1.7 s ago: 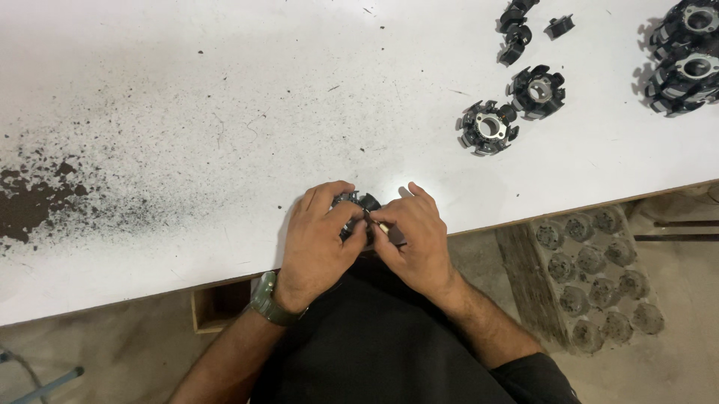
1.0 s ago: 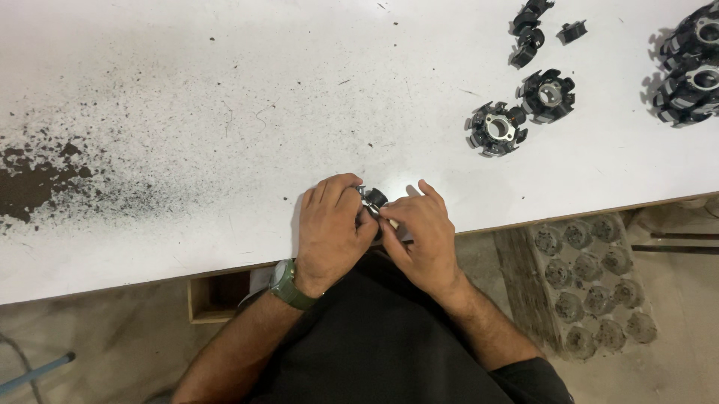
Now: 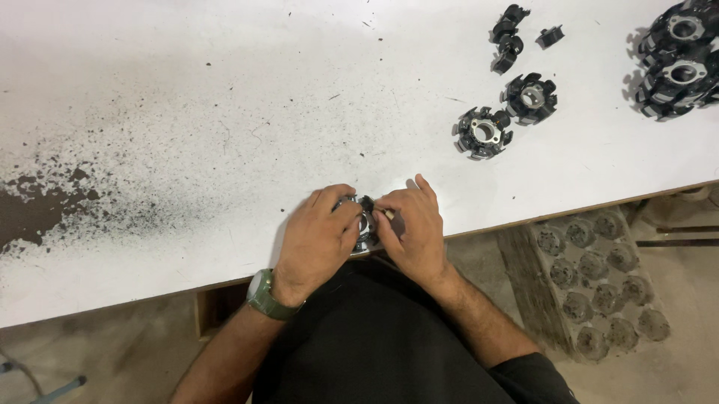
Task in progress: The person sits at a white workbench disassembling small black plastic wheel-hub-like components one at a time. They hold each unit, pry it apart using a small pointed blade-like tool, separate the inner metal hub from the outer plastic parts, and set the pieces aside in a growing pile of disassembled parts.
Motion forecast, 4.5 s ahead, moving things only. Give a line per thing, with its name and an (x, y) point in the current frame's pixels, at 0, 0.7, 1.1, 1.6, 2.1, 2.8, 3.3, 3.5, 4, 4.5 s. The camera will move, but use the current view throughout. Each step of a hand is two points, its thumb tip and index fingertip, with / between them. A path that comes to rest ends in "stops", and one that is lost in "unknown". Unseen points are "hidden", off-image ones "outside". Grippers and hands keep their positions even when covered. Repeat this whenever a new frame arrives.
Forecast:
small blade tool with pale handle: (388, 213) (384, 226) (382, 226) (445, 189) (546, 185) (540, 192) (556, 174) (560, 168) (438, 160) (408, 170)
black spoked ring with metal hub: (358, 223) (358, 225) (357, 224) (374, 220) (503, 125) (642, 30) (642, 30) (642, 30) hidden hidden
left hand: (354, 219)/(353, 210) (344, 217)/(343, 209) (347, 221)/(344, 214) (392, 242)/(365, 178) (496, 165)/(500, 93) (555, 124)/(627, 102) (473, 187)/(502, 160) (432, 197)/(437, 148) (211, 282)/(204, 246) outside
right hand: (378, 213)/(381, 204) (374, 226)/(375, 218) (370, 226)/(371, 214) (443, 197)/(449, 188) (540, 190)/(555, 185) (537, 199)/(550, 196) (556, 185)/(551, 177) (551, 166)/(560, 162) (434, 179)/(438, 157) (393, 177)/(400, 154)

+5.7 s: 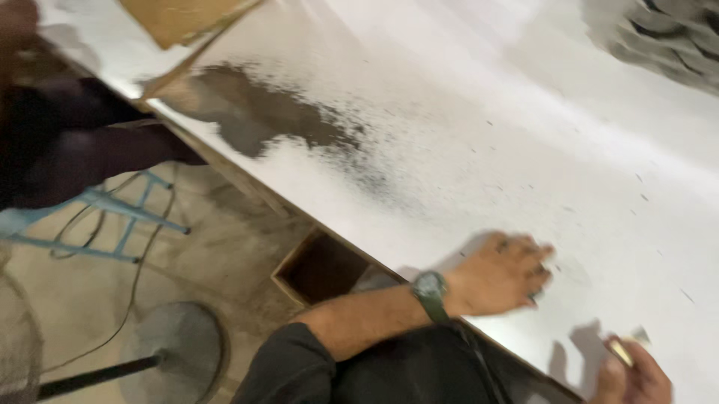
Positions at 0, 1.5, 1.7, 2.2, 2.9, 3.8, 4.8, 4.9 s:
small blade tool with pale handle: (625, 349) (515, 302) (517, 299) (532, 303) (545, 310) (564, 325) (504, 344) (504, 343)
bunch of small black plastic bobbins: (526, 273) (502, 239) stops
small black plastic bobbin: hidden (484, 301) (488, 303) (507, 308) (521, 314) (517, 314) (505, 324) (504, 323)
left hand: (534, 312)/(551, 272) (480, 317)/(485, 291) (486, 322)/(487, 289) (510, 327)/(509, 291) (501, 326)/(500, 311) (508, 327)/(504, 312) (484, 331)/(492, 322) (485, 332)/(490, 326)
right hand: (626, 344)/(640, 332) (483, 335)/(505, 307) (487, 328)/(507, 302) (507, 329)/(525, 308) (517, 327)/(539, 316) (536, 335)/(552, 330) (499, 352)/(510, 349) (499, 352)/(510, 349)

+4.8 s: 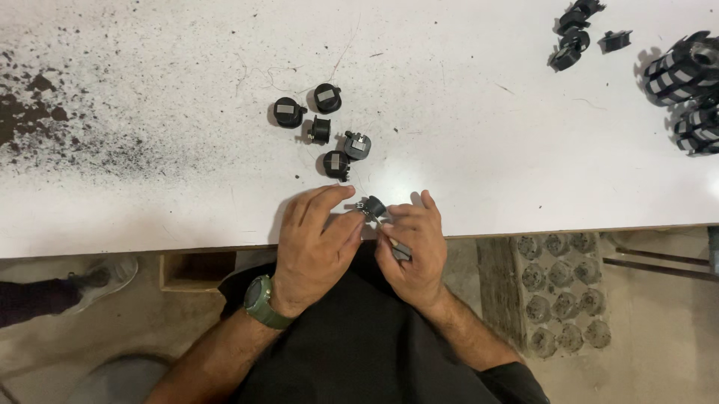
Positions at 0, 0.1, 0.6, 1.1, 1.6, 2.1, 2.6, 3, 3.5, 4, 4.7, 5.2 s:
small blade tool with pale handle: (381, 226) (381, 225) (379, 224) (377, 224) (393, 213) (382, 190) (380, 196) (384, 198) (384, 198) (397, 212) (380, 223) (501, 173)
small black plastic bobbin: (372, 209) (371, 208) (371, 206) (371, 207) (369, 201) (365, 206) (364, 212) (366, 214) (370, 214) (374, 208) (379, 207) (504, 111)
left hand: (358, 228)/(359, 218) (359, 229)/(360, 221) (358, 219)/(356, 215) (359, 220)/(357, 216) (353, 221)/(351, 216) (348, 221)/(347, 211) (346, 224)/(345, 215) (353, 221)/(351, 216) (361, 218)/(357, 211) (362, 219)/(355, 218) (362, 221)/(358, 218) (303, 190)/(286, 160)
right hand: (382, 234)/(387, 229) (382, 234)/(387, 229) (381, 231)/(387, 229) (376, 233)/(382, 232) (390, 221)/(392, 217) (364, 222)/(375, 195) (364, 227)/(373, 205) (366, 229)/(375, 207) (367, 228)/(376, 205) (388, 230)/(390, 219) (381, 231)/(385, 225) (491, 182)/(500, 174)

